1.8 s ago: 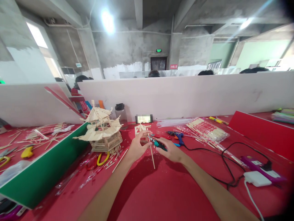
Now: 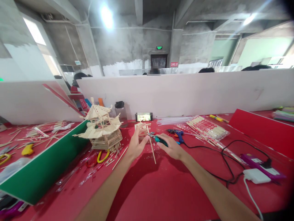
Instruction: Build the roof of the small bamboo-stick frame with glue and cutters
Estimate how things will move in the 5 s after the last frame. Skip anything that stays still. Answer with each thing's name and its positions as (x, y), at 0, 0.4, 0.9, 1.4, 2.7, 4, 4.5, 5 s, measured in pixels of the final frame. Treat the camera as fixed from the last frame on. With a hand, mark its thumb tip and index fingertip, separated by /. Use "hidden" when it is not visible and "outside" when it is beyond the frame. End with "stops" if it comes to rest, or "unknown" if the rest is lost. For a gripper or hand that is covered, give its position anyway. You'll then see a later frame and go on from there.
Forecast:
teal-handled cutters: (159, 140) (158, 142) (157, 143) (153, 146) (160, 148) (155, 149) stops
long bamboo stick: (152, 147) (152, 149) (158, 150) (157, 155) (167, 187) stops
short bamboo piece: hidden hidden hidden hidden (141, 145) (141, 131) stops
left hand: (148, 136)/(146, 126) (146, 133)/(147, 134) (147, 136)/(146, 140) (143, 140)/(141, 143) (142, 143)/(141, 145) (138, 132)/(138, 127) (137, 137)/(144, 129) (136, 137)/(144, 129)
right hand: (158, 143)/(154, 136) (158, 146)/(155, 138) (158, 148)/(156, 140) (152, 149)/(154, 146) (159, 151)/(159, 143) (146, 132)/(146, 134) (146, 132)/(146, 133) (146, 130)/(146, 131)

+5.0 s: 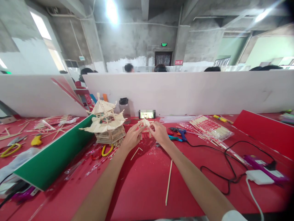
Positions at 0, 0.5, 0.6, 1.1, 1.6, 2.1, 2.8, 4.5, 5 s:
blue hot glue gun: (181, 132) (181, 132) (181, 132) (181, 132) (181, 132) (181, 132) (181, 132) (177, 122) (176, 122)
left hand: (139, 133)/(148, 125) (139, 135)/(148, 125) (139, 135)/(148, 126) (139, 135)/(149, 125) (140, 135)/(149, 126) (142, 131)/(145, 122) (145, 126)/(144, 129) unknown
right hand: (150, 127)/(149, 128) (150, 128)/(148, 127) (150, 127)/(149, 126) (151, 127)/(150, 125) (151, 128)/(149, 126) (152, 128)/(151, 128) (154, 129)/(153, 127) (177, 126)/(179, 126) (177, 127)/(178, 126)

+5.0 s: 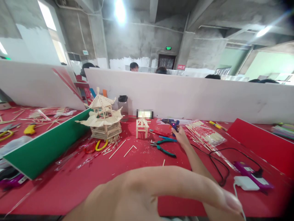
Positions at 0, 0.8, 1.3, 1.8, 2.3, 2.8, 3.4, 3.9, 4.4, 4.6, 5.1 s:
blue hot glue gun: (173, 123) (160, 127) (153, 129) (152, 129) (152, 130) (152, 129) (155, 131) stops
right hand: (172, 128)/(174, 128) (158, 129)/(158, 132) (152, 132)/(154, 133) (151, 133)/(153, 134) (152, 134)/(153, 133) (151, 133)/(153, 133) (155, 134)/(157, 136) stops

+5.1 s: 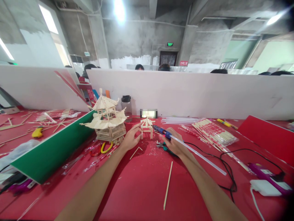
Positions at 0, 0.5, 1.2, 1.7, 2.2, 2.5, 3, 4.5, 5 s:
blue hot glue gun: (163, 132) (162, 134) (163, 132) (162, 133) (162, 133) (161, 133) (161, 133) hidden (177, 130)
left hand: (142, 134)/(142, 135) (142, 134)/(142, 135) (142, 134)/(142, 135) (142, 134)/(143, 135) (142, 134)/(142, 135) (142, 134)/(142, 135) (142, 134)/(142, 135) (139, 126)/(138, 126) (143, 128)/(141, 129)

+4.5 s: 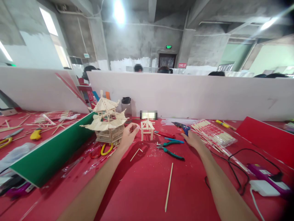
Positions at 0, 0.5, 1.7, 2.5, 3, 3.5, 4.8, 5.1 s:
short bamboo piece: (138, 127) (139, 128) (150, 133) (148, 130) stops
left hand: (139, 127)/(138, 128) (143, 130)/(142, 131) (151, 134)/(149, 136) (145, 132)/(145, 125) (145, 134)/(146, 126) stops

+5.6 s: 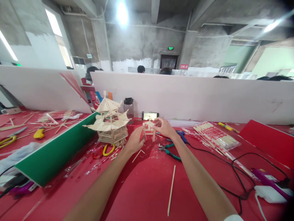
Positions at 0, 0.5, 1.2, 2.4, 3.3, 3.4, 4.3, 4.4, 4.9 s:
long bamboo stick: (171, 190) (171, 190) (171, 190) (171, 190) (171, 190) (171, 190) (175, 191) (177, 185) (159, 131)
left hand: (145, 135)/(147, 126) (145, 135)/(148, 126) (144, 136)/(147, 126) (145, 136)/(147, 126) (145, 139)/(146, 140) (148, 146)/(151, 147) (169, 172)/(172, 174) (168, 165)/(171, 168) (149, 133)/(150, 133)
right hand: (153, 127)/(153, 123) (160, 123)/(159, 125) (154, 125)/(157, 125) (152, 127)/(152, 127) (168, 135)/(168, 134) unknown

